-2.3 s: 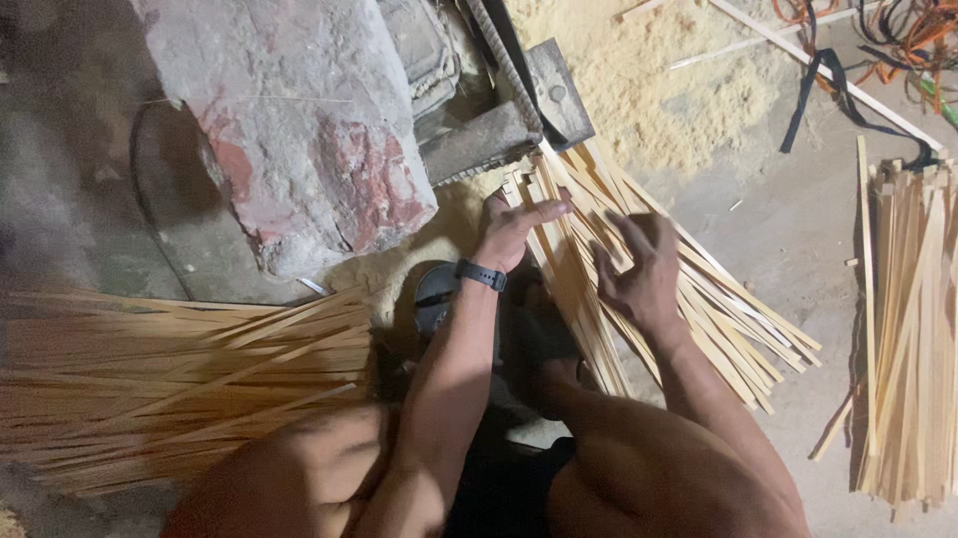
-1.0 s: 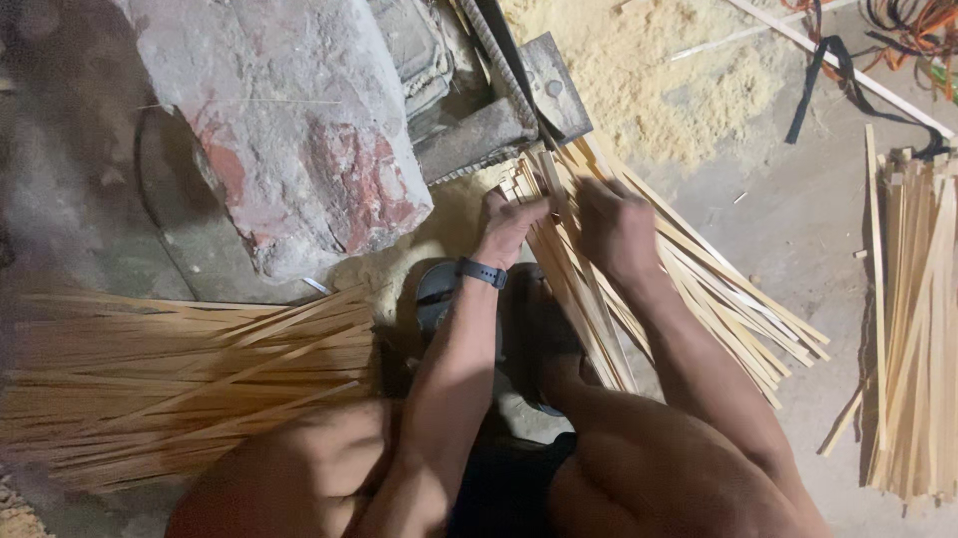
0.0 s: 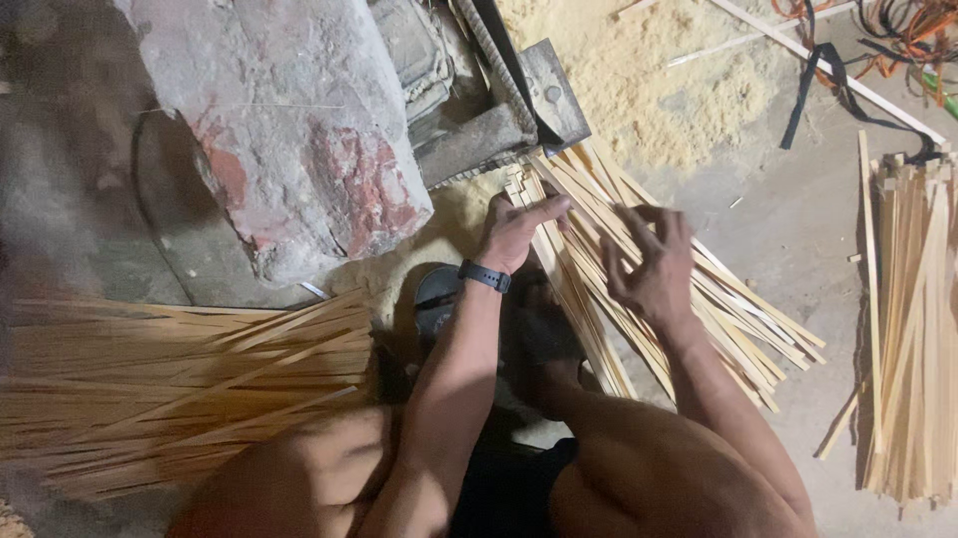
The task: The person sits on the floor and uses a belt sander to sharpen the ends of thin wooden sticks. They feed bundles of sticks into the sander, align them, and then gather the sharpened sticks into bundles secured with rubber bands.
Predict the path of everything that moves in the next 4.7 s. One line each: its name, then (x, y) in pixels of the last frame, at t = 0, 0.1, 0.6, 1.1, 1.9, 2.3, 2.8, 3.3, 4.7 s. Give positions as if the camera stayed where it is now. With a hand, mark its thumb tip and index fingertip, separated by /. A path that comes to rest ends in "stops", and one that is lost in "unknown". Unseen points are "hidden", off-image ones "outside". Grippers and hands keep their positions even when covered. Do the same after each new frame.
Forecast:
left hand: (565, 207)/(563, 209) (564, 208)/(566, 211) (548, 210)/(509, 207) (555, 206)/(550, 194) (553, 203)/(548, 188) (544, 195)/(544, 185) (540, 199)/(530, 198) (555, 212)/(559, 186) (559, 203)/(558, 195)
right hand: (612, 235)/(620, 216) (601, 230)/(598, 224) (603, 205)/(592, 205) (591, 242)/(584, 236) (611, 228)/(604, 210) (587, 195)/(580, 195) (561, 182)/(561, 176) (596, 211)/(592, 210) (591, 243)/(585, 231)

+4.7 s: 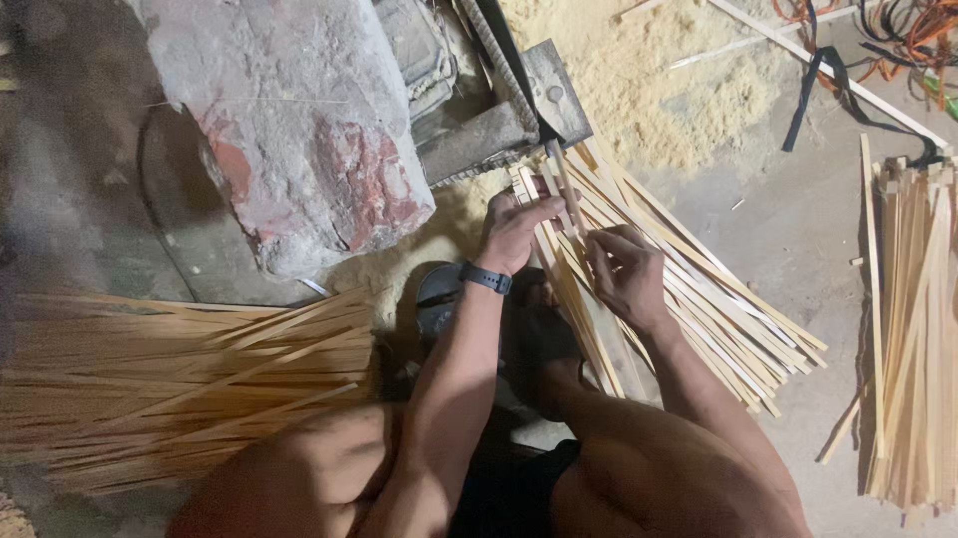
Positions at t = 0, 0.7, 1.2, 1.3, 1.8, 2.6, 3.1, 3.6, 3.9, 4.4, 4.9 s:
left hand: (560, 203)/(560, 196) (558, 190)/(555, 179) (547, 212)/(551, 191) (549, 209)/(553, 186) (560, 207)/(557, 185) (540, 201)/(542, 185) (543, 202)/(541, 180) (556, 201)/(555, 185) (536, 208)/(550, 191) (555, 207)/(562, 178) (562, 202)/(557, 190)
right hand: (593, 243)/(586, 231) (612, 231)/(608, 215) (567, 185)/(568, 190) (581, 197)/(579, 196) (585, 250)/(583, 245) (585, 196)/(577, 183) (574, 185)/(573, 195) (587, 220)/(585, 209) (554, 188)/(561, 166) (584, 199)/(582, 211) (598, 248)/(596, 227)

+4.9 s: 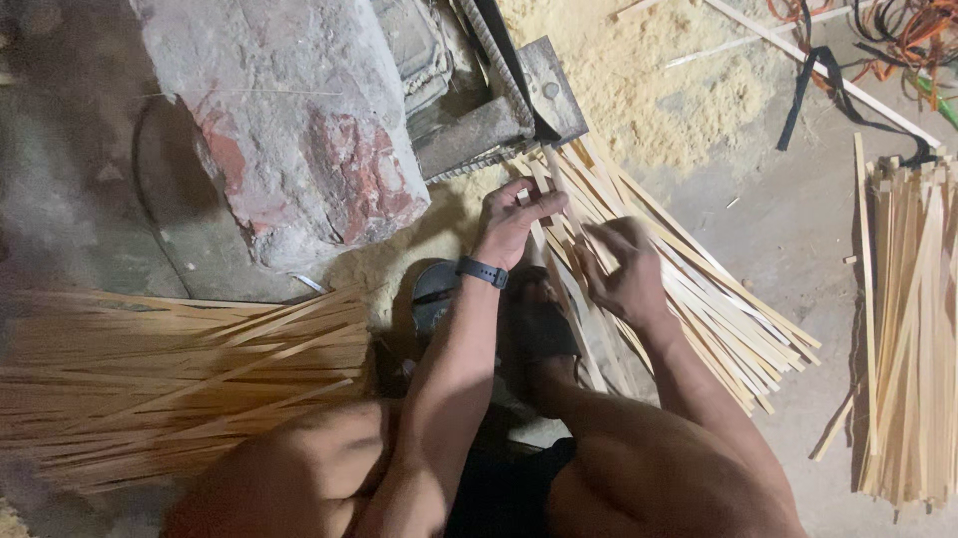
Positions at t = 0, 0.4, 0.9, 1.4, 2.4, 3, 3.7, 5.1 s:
small bunch of thin wooden sticks: (569, 284) (566, 282) (569, 287) (589, 284) hidden hidden hidden hidden
large bundle of thin wooden sticks: (678, 281) (678, 281) (678, 281) (678, 281) (678, 281) (678, 281) (674, 300) (881, 344)
left hand: (559, 201)/(554, 190) (548, 203)/(549, 184) (552, 210)/(554, 185) (557, 204)/(559, 189) (568, 191)/(571, 180) (547, 216)/(547, 209) (627, 278)/(650, 259) (749, 191)/(757, 91)
right hand: (594, 247)/(592, 226) (568, 182)/(561, 180) (591, 212)/(588, 216) (597, 238)/(608, 215) (589, 238)/(591, 223) (606, 241)/(636, 199) (630, 335)/(607, 333) unknown

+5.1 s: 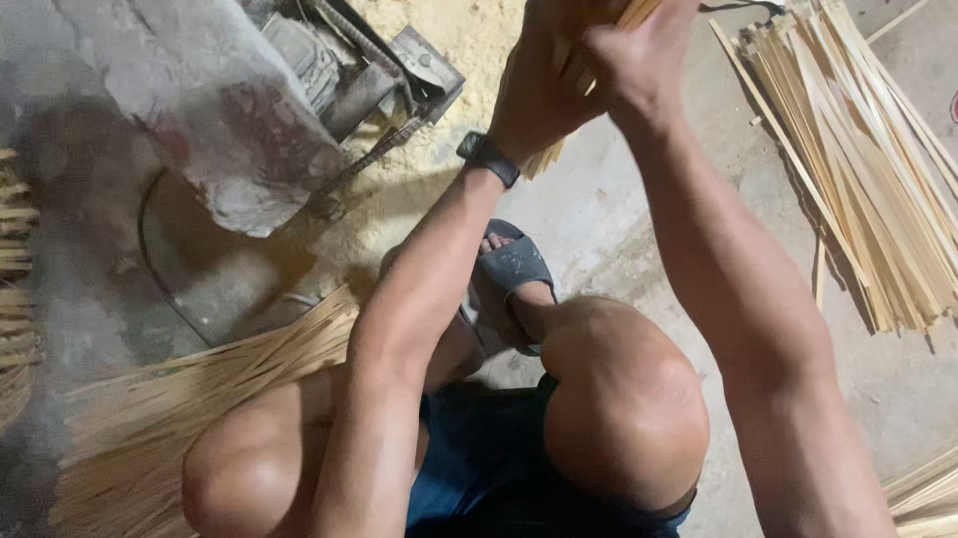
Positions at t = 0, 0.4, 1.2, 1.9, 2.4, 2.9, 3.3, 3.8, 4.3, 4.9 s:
large bundle of thin wooden sticks: (596, 52) (558, 93) (602, 182) (462, 128) (482, 153) (496, 185) (498, 177) (494, 182) (501, 187) (500, 194)
left hand: (617, 84)/(577, 2) (593, 125)/(560, 71) (569, 200)/(552, 149) (488, 181)/(494, 161) (490, 183)/(498, 178) (477, 190)/(487, 186) (476, 185)/(486, 181) (491, 194)/(500, 191) (504, 196)/(516, 193) (484, 193)/(490, 192)

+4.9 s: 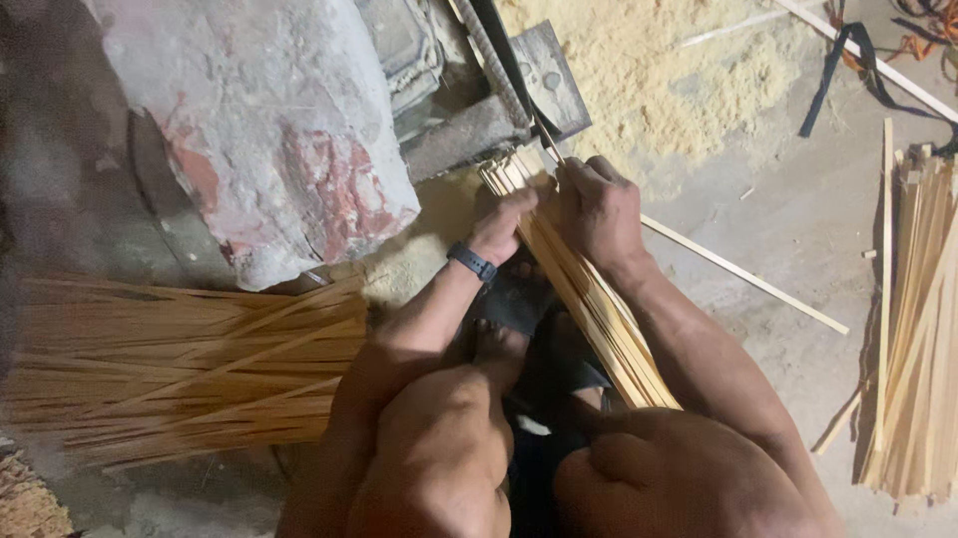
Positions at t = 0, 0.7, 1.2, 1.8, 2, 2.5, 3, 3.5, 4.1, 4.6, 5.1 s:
left hand: (536, 191)/(542, 187) (536, 191)/(546, 187) (549, 191)/(554, 179) (539, 197)/(551, 190) (546, 194)/(559, 191) (539, 193)/(554, 187) (531, 202)/(546, 197) (549, 187)/(561, 181) (537, 191)/(546, 183) (546, 195)/(562, 191) (540, 195)/(554, 187)
right hand: (561, 190)/(566, 187) (578, 193)/(577, 180) (592, 231)/(591, 212) (585, 219)/(583, 199) (595, 231)/(599, 211) (594, 219)/(593, 209) (585, 197)/(585, 197) (601, 215)/(600, 204) (574, 188)/(571, 175) (585, 235)/(583, 225) (597, 204)/(604, 210)

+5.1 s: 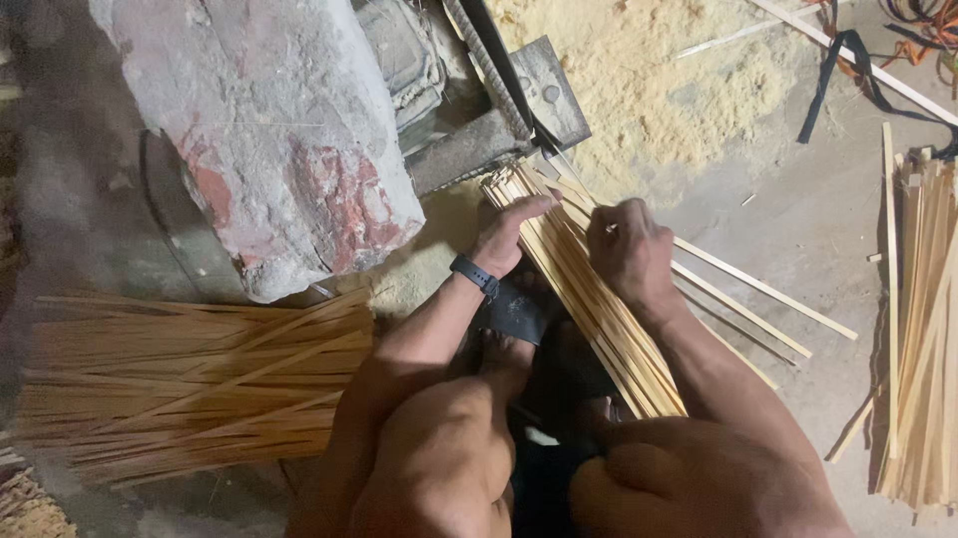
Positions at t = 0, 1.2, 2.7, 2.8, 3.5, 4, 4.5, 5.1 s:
left hand: (542, 204)/(556, 196) (554, 199)/(556, 193) (555, 200)/(565, 192) (560, 197)/(567, 189) (563, 196)/(567, 186) (545, 200)/(557, 191) (553, 194)/(569, 185) (552, 194)/(564, 188)
right hand: (599, 212)/(607, 218) (606, 222)/(603, 202) (607, 223)/(601, 209) (604, 243)/(606, 222) (614, 240)/(614, 226) (585, 198)/(578, 193) (605, 234)/(598, 228) (599, 216)/(595, 206)

